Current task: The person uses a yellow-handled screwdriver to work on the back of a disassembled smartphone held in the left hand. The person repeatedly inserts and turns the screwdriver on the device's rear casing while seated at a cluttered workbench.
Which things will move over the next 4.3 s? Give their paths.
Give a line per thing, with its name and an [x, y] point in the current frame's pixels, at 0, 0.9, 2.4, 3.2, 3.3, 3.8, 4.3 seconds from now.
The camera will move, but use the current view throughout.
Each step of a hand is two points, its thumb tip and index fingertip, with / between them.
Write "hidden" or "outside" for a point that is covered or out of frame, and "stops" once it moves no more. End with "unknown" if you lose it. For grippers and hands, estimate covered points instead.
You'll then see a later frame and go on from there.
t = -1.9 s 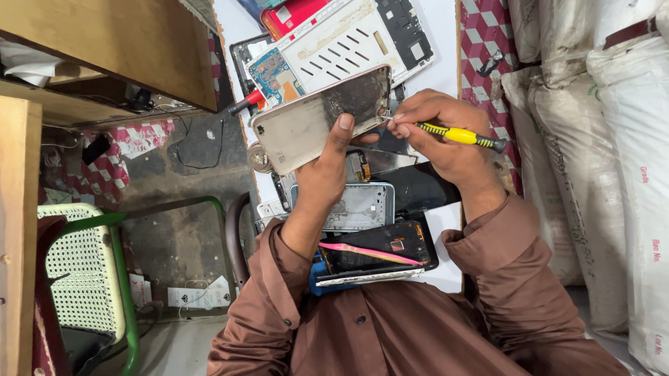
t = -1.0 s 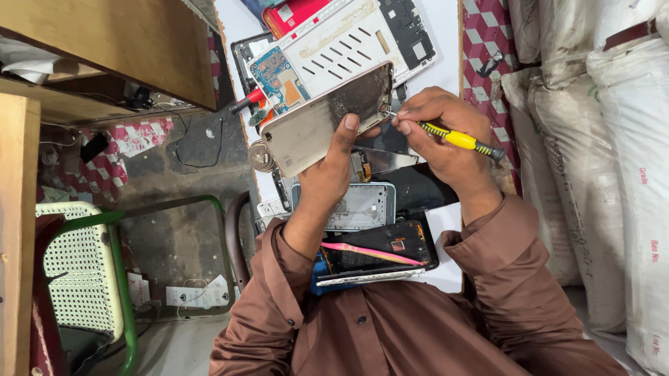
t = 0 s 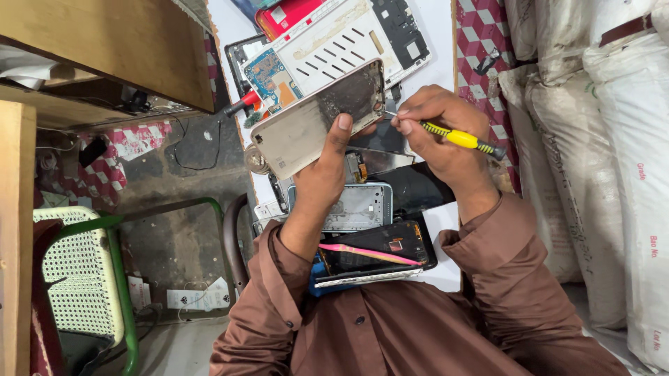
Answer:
beige phone back cover: [318, 118] [323, 120] [325, 119] stops
yellow-handled screwdriver: [450, 135] [433, 142] [435, 139] [431, 139] [430, 140] [439, 142] [441, 137]
right hand: [402, 123]/[407, 118] [391, 126]/[394, 122] [391, 123]/[396, 118] [389, 122]/[395, 116] [388, 122]/[395, 117] [393, 121]/[400, 118] [396, 122]/[402, 118]

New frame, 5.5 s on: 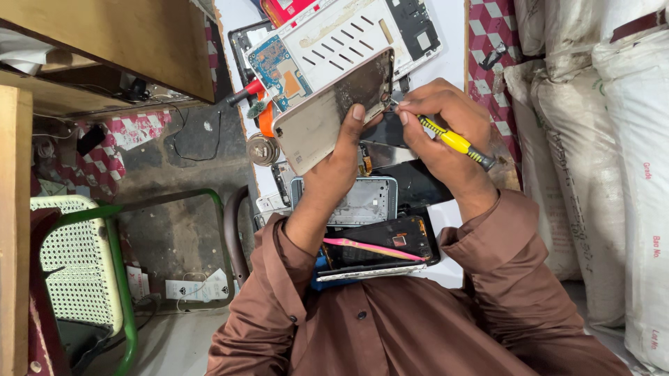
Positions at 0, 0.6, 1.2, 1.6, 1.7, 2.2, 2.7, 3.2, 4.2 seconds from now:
left hand: [361, 111]/[364, 100] [358, 108]/[363, 94] [359, 108]/[362, 97] [357, 107]/[363, 95] [357, 108]/[361, 97] [353, 107]/[359, 91] [355, 107]/[353, 92] [358, 110]/[359, 100] [358, 117]/[355, 104]

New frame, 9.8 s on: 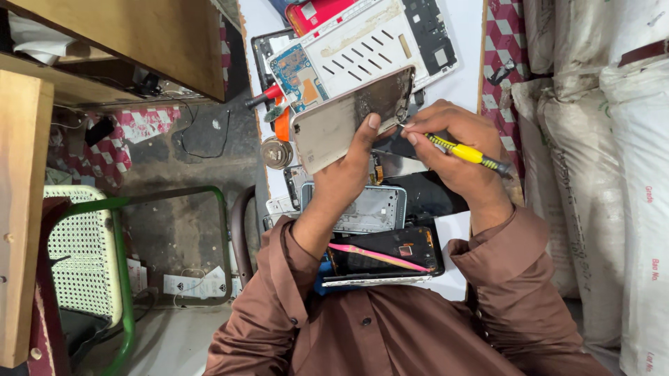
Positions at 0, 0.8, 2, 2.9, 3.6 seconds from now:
beige phone back cover: [351, 119] [344, 120] [352, 119] [360, 142] [368, 134]
yellow-handled screwdriver: [457, 149] [452, 154] [454, 149] [460, 164] [454, 162]
left hand: [375, 119]/[374, 111] [372, 120]/[375, 114] [378, 119]/[377, 113] [384, 137]/[379, 134] [385, 130]/[380, 119]

